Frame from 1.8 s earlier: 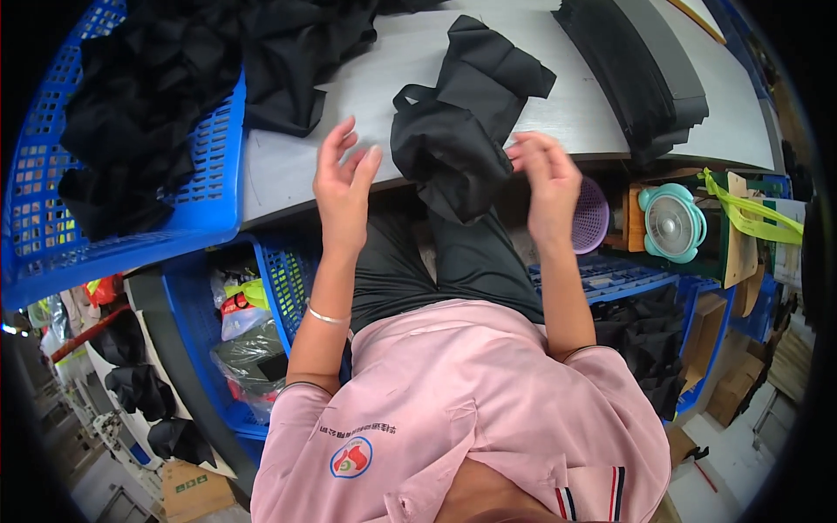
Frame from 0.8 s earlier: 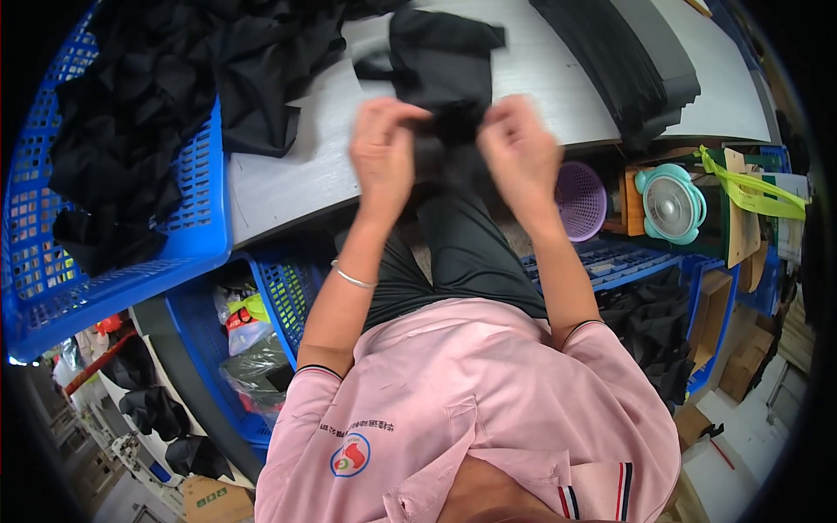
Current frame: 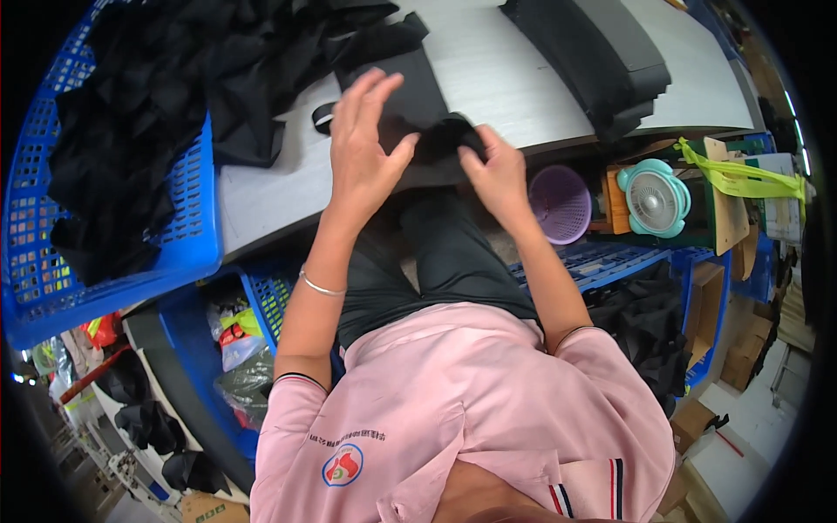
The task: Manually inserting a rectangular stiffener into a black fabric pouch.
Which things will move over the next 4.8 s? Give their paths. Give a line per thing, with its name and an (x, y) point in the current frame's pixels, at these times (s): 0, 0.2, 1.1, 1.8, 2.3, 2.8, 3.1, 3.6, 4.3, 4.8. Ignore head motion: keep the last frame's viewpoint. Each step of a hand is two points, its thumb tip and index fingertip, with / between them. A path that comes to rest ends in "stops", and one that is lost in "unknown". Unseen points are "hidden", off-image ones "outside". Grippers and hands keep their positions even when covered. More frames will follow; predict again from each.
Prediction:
black fabric pouch: (405, 102) (392, 99) (377, 93) (377, 93) (377, 93) (383, 74) (444, 122) (462, 165) (451, 166) (453, 126)
dark rectangular stiffener sheet: (617, 24) (617, 24) (502, 150) (427, 246) (447, 221) (448, 214) (453, 161) (470, 239) (461, 246) hidden
left hand: (396, 130)/(386, 91) (402, 100)/(396, 94) (466, 185)/(502, 172) (428, 217)/(449, 170) (413, 203)/(387, 172) (378, 143)/(391, 108) (456, 220)/(491, 197) (450, 226)/(418, 174) (433, 237)/(436, 188) (386, 208)/(387, 179)
right hand: (460, 152)/(467, 138) (477, 133)/(489, 117) (504, 208)/(513, 210) (488, 286)/(489, 289) (487, 258)/(485, 220) (467, 229)/(465, 192) (450, 181)/(451, 173) (493, 141)/(477, 130) (494, 152)/(473, 139) (452, 154)/(451, 135)

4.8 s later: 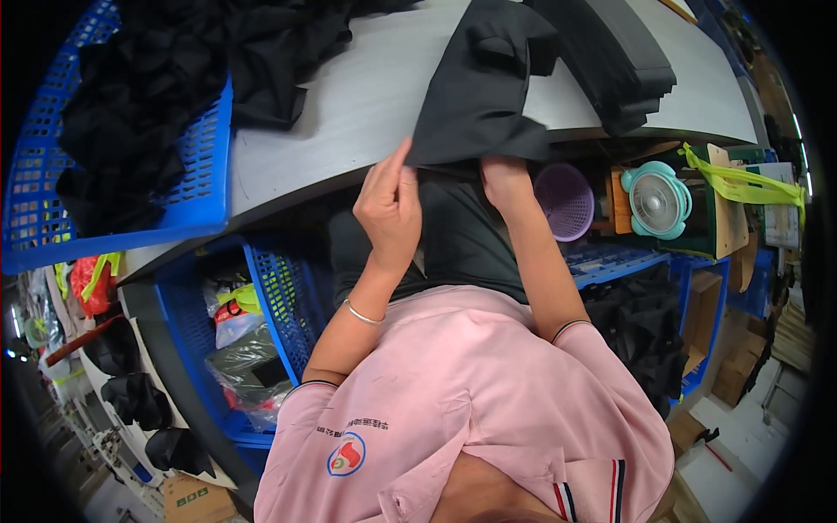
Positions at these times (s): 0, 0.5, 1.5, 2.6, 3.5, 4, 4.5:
black fabric pouch: (481, 89) (492, 85) (412, 90) (417, 166) (431, 213) stops
left hand: (405, 172)/(409, 143) (428, 173)/(439, 186) (421, 148)/(420, 133) (389, 166)/(380, 145) (396, 191)/(404, 176) (399, 192)/(413, 182) (433, 208)/(429, 195)
right hand: (471, 130)/(471, 114) (448, 152)/(450, 124) (414, 194)/(412, 179) (416, 275)/(408, 257) (465, 194)/(467, 199) (468, 197)/(472, 200) (454, 200)/(455, 191)

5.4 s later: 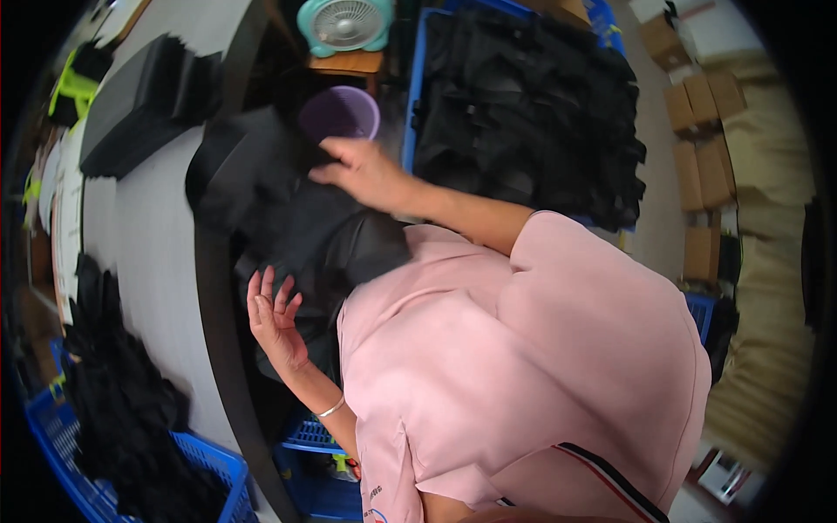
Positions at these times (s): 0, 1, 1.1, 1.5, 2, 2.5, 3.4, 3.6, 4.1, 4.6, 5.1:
black fabric pouch: (294, 209) (580, 173) (581, 176) (596, 172) hidden hidden hidden hidden hidden hidden hidden
left hand: (258, 296)/(259, 275) (256, 311)/(264, 300) (258, 311)/(266, 299) (262, 290)/(272, 274) (229, 288)/(239, 269) (215, 297)/(220, 284) (259, 281)/(266, 277) (271, 267)/(279, 261) (277, 274)/(281, 270) (265, 280)/(272, 271) (270, 269)/(277, 263)
right hand: (317, 176)/(333, 166) (560, 158)/(582, 150) (564, 158)/(584, 149) (594, 122)/(613, 111) (529, 82)/(551, 57) (556, 109)/(570, 86) (528, 57)/(539, 38) (473, 78)/(479, 49) (469, 94)/(475, 71) (469, 128)/(457, 92) (480, 180)/(455, 165)

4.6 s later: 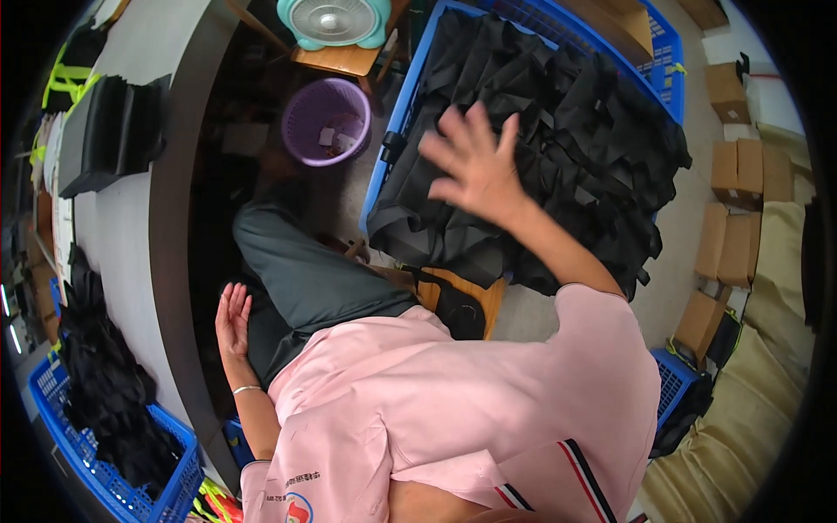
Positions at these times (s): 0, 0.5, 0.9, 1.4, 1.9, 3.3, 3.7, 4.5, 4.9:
black fabric pouch: hidden hidden hidden hidden hidden (126, 382) (119, 388) (168, 396) (161, 391)
left hand: (221, 296)/(231, 283) (227, 287)/(237, 275) (230, 268)/(237, 260) (232, 277)/(236, 269) (225, 285)/(227, 277) (162, 383)/(151, 387) (137, 389)/(121, 389) (181, 399)/(173, 396) (187, 420)/(183, 414)
right hand: (440, 185)/(431, 140) (465, 215)/(439, 197) (482, 221)/(481, 194) (537, 218)/(572, 206) (606, 234)/(612, 232) (586, 153)/(607, 144) (248, 248)/(233, 241) (184, 371)/(180, 368) (126, 354)/(130, 358)

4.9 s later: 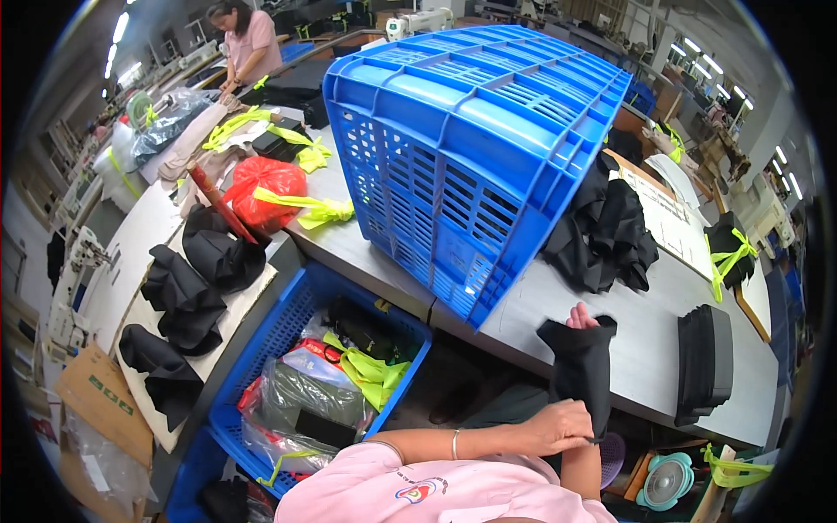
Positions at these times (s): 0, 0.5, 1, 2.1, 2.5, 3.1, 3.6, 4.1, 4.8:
black fabric pouch: (581, 373) (558, 374) (530, 373) (576, 447) (562, 395) (601, 422) (602, 411) (632, 350) (633, 366)
left hand: (585, 446)/(586, 436) (552, 340)/(554, 338) (532, 286)/(533, 296) (602, 401)/(612, 394) (586, 387)/(595, 368) (553, 431)/(568, 415) (566, 405)/(575, 395) (583, 377)/(582, 370) (606, 346)/(611, 349)
right hand: (599, 307)/(588, 301) (551, 363)/(549, 346) (516, 462)/(515, 455) (555, 422)/(545, 427) (607, 405)/(601, 402) (653, 376)/(645, 371) (630, 404)/(642, 392) (671, 350)/(668, 346) (638, 384)/(626, 373)

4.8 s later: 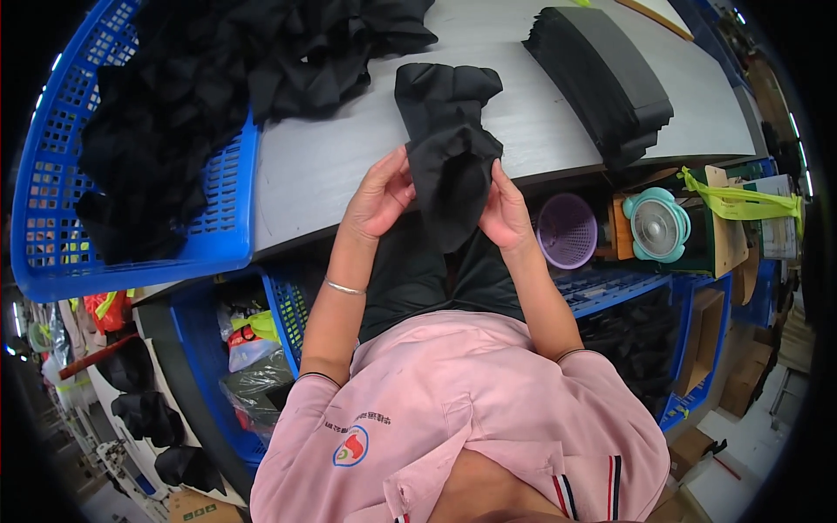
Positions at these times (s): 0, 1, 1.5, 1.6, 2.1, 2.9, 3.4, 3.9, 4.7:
black fabric pouch: (449, 150) (421, 139) (421, 114) (427, 110) (429, 109) (429, 109) (429, 109) (429, 109) (465, 134)
dark rectangular stiffener sheet: (621, 56) (621, 56) (621, 56) (621, 56) (628, 55) (460, 205) (412, 225) (467, 226) (464, 225)
left hand: (397, 149)/(418, 143) (409, 168)/(400, 132) (399, 160)/(371, 126) (376, 153)/(356, 113) (396, 172)/(364, 138) (426, 233)/(491, 211) (427, 222)/(435, 198) (397, 170)/(391, 149) (420, 225)/(379, 181)
right hand: (495, 159)/(468, 154) (456, 167)/(448, 166) (460, 173)/(466, 159) (488, 156)/(495, 146) (622, 91)/(630, 81) (482, 286)/(483, 280) (483, 267)/(494, 246) (493, 268)/(495, 234) (484, 155)/(478, 139)

